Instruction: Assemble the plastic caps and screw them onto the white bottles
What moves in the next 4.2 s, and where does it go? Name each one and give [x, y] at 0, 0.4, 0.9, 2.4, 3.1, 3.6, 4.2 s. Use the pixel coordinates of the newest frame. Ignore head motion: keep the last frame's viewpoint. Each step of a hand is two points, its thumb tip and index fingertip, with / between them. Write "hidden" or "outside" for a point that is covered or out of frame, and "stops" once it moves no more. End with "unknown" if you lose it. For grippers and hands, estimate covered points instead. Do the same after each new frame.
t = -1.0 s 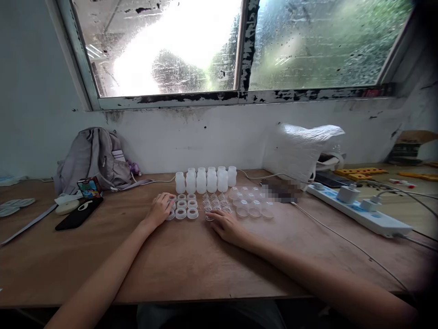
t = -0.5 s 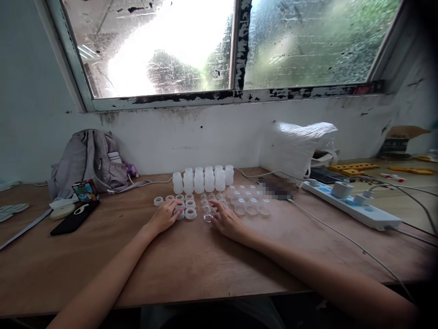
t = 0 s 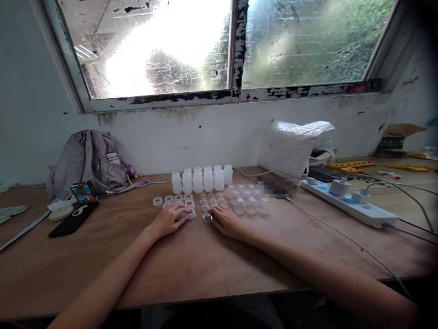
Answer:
white plastic screw ring: [190, 214] [196, 218] [194, 215] [201, 225] [201, 221] [210, 212] [209, 214]
left hand: [187, 218]/[191, 213] [194, 225]/[198, 219] [193, 219]/[194, 218] [199, 217]/[200, 220] [199, 225]/[201, 217] [207, 206]/[209, 206] [209, 214]/[208, 213]
right hand: [212, 220]/[208, 215] [212, 220]/[208, 215] [210, 222]/[208, 219] [211, 227]/[203, 221] [205, 221]/[202, 219] [212, 206]/[210, 208] [212, 212]/[212, 216]

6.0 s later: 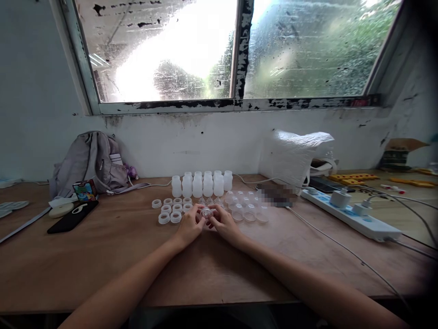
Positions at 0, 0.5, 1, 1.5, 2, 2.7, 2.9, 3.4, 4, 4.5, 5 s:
left hand: [204, 217]/[206, 209] [206, 217]/[206, 209] [207, 218]/[204, 206] [206, 218]/[203, 207] [207, 218]/[202, 208] [212, 224]/[211, 214] [212, 224]/[210, 215] [214, 226]/[212, 218] [206, 217]/[207, 213] [205, 216]/[207, 211] [198, 209]/[205, 208]

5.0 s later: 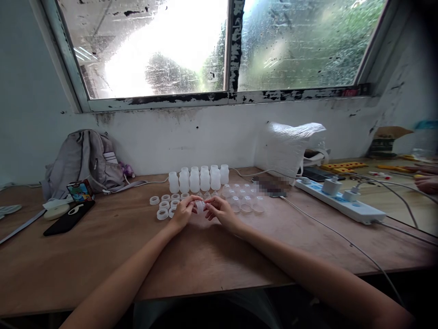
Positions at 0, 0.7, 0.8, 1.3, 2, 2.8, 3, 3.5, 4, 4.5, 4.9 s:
white plastic screw ring: [201, 207] [207, 204] [207, 206] [206, 213] [209, 197] [209, 201] [208, 202] [206, 204] [206, 204] [204, 206] [204, 209]
clear silicone nipple: [204, 207] [211, 203] [210, 203] [209, 208] [213, 197] [214, 198] [212, 200] [211, 202] [210, 203] [210, 204] [210, 207]
white plastic bottle: [174, 183] [174, 183] [174, 183] [175, 182] [195, 206] [193, 211] [192, 210] [191, 211] stops
left hand: [195, 203]/[203, 201] [197, 194]/[198, 192] [188, 187]/[190, 185] [176, 179]/[175, 175] [193, 198]/[191, 194] [194, 220]/[195, 202] [192, 218]/[193, 200] [193, 220]/[193, 201] stops
right hand: [206, 205]/[206, 205] [213, 195]/[214, 202] [213, 195]/[214, 205] [210, 200]/[216, 212] [218, 192]/[218, 198] [218, 192]/[218, 196] [216, 194]/[215, 198] [214, 196]/[214, 201] [214, 196]/[215, 202] [214, 196]/[216, 206] [212, 196]/[220, 209]

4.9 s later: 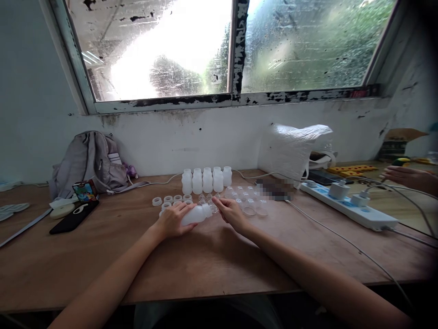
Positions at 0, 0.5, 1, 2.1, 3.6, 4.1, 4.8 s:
white plastic screw ring: [207, 211] [206, 211] [208, 207] [217, 204] [195, 192] [206, 201] [210, 202]
clear silicone nipple: [212, 209] [212, 210] [213, 204] [221, 199] [197, 187] [212, 200] [215, 201]
white plastic bottle: [192, 216] [192, 216] [196, 214] [209, 220] [190, 207] stops
clear plastic dome cap: hidden hidden hidden hidden [235, 197] [217, 190] [217, 200]
left hand: [195, 225]/[198, 205] [195, 224]/[198, 205] [199, 221]/[200, 205] [217, 230]/[215, 214] [196, 209]/[193, 203] [194, 207]/[190, 200] [193, 207]/[191, 202]
right hand: [215, 199]/[222, 212] [214, 202]/[219, 212] [215, 199]/[214, 204] [209, 204]/[210, 204] [232, 201]/[233, 197] [226, 188]/[221, 184] [221, 194]/[221, 200]

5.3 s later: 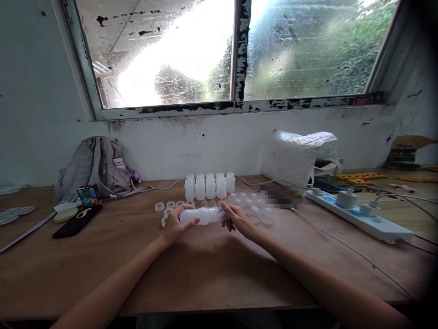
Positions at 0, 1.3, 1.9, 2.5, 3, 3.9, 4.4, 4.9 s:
white plastic screw ring: [214, 215] [225, 235] [215, 217] [180, 177] [177, 180] stops
clear silicone nipple: [219, 215] [231, 234] [221, 217] [181, 170] [177, 176] stops
white plastic bottle: [196, 217] [206, 242] [200, 221] [179, 193] stops
clear plastic dome cap: [222, 215] [230, 234] [221, 217] [181, 171] [177, 176] stops
white plastic screw ring: [179, 220] [179, 220] [179, 220] [179, 220] [179, 220] [182, 217] [191, 215] [195, 219]
clear silicone nipple: [207, 215] [207, 215] [207, 215] [207, 215] [207, 215] [207, 215] [201, 219] [196, 232]
left hand: [197, 218]/[195, 211] [202, 246]/[203, 242] [202, 218]/[199, 213] [183, 193]/[181, 193] [184, 192]/[180, 186] [188, 223]/[185, 219] [190, 221]/[190, 219] [193, 226]/[194, 220]
right hand: [223, 204]/[222, 217] [233, 218]/[226, 234] [221, 204]/[221, 214] [222, 199]/[217, 209] [212, 207]/[211, 217] [210, 219]/[206, 214] [204, 224]/[198, 219] [204, 235]/[197, 235]

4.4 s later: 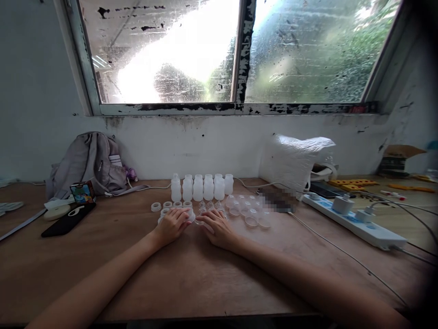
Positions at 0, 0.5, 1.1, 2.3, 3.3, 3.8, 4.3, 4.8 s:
white plastic screw ring: [190, 218] [194, 221] [194, 234] [195, 233] [198, 225] stops
clear silicone nipple: [199, 221] [194, 235] [195, 233] [195, 230] [198, 224] stops
left hand: [188, 223]/[188, 221] [191, 229]/[193, 223] [196, 242]/[198, 229] [191, 227]/[194, 228] [193, 228]/[197, 221] [195, 225]/[197, 223] [197, 224]/[198, 221] [198, 221]/[197, 224]
right hand: [203, 227]/[196, 221] [202, 238]/[195, 238] [204, 229]/[207, 234] [206, 236]/[196, 231] [203, 228]/[198, 220] [204, 225]/[199, 222] [203, 223]/[199, 221] [201, 221]/[200, 225]

